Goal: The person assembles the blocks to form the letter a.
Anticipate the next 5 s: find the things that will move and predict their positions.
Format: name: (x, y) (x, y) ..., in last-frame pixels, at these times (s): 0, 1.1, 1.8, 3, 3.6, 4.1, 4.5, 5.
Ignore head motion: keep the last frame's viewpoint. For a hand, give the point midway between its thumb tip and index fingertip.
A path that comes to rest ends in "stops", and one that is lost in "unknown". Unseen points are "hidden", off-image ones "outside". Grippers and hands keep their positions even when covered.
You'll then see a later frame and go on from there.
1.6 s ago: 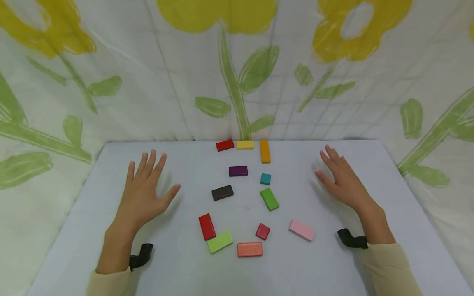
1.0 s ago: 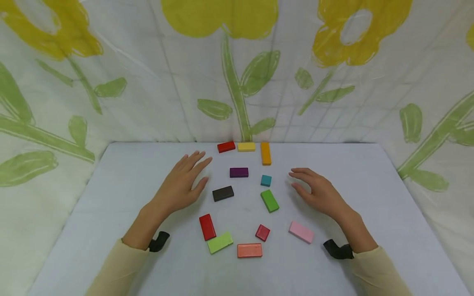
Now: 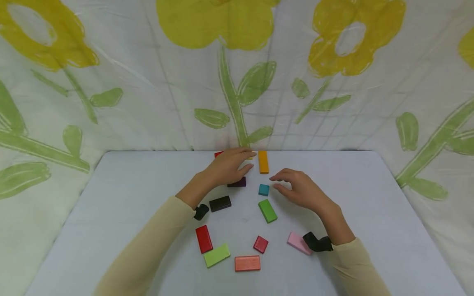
left hand: (251, 162) (262, 169) stops
right hand: (270, 185) (261, 191) (263, 192) (265, 186) stops

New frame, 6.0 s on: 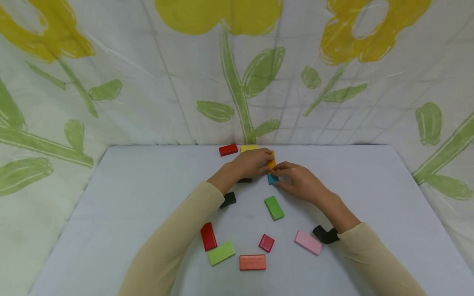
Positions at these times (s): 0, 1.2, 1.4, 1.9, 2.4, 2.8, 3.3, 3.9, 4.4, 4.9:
left hand: (270, 166) (263, 165) (256, 164) (237, 177) (234, 183) (236, 187) (235, 189) (229, 187) (225, 185) (223, 184)

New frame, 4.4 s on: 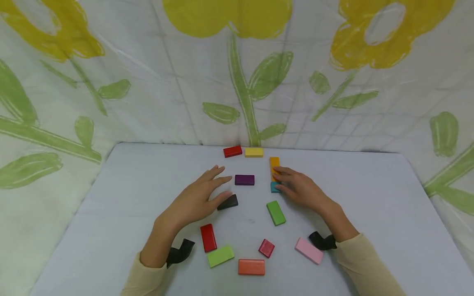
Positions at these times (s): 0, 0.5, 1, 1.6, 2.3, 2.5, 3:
left hand: (228, 188) (226, 187) (228, 188) (232, 190) (239, 178) (240, 169) (250, 155)

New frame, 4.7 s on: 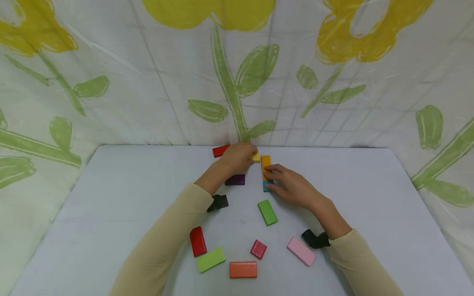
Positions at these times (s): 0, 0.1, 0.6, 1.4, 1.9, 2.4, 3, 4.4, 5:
red rectangular block: (220, 150) (220, 150) (220, 150) (223, 151) (225, 151) (226, 151) (230, 155) (235, 158) (235, 158)
left hand: (252, 157) (252, 157) (253, 158) (241, 153) (224, 151) (223, 153) (228, 155) (234, 159) (235, 159)

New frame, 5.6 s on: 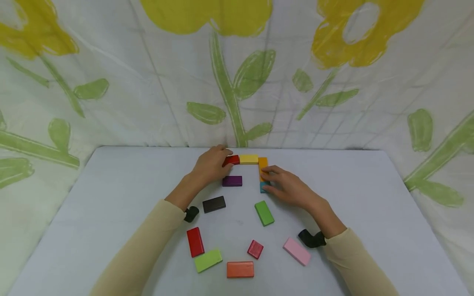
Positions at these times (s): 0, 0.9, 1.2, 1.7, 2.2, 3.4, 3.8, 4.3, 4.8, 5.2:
left hand: (229, 160) (233, 180) (235, 182) (244, 194) (259, 211) (266, 220) (262, 216) stops

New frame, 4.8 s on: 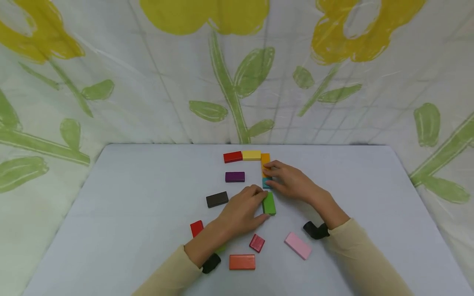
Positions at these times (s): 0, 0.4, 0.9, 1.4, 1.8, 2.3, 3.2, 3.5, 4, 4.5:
left hand: (266, 206) (266, 209) (264, 209) (265, 205) (266, 204) (267, 206) (235, 189) (233, 185) (237, 182) (238, 178)

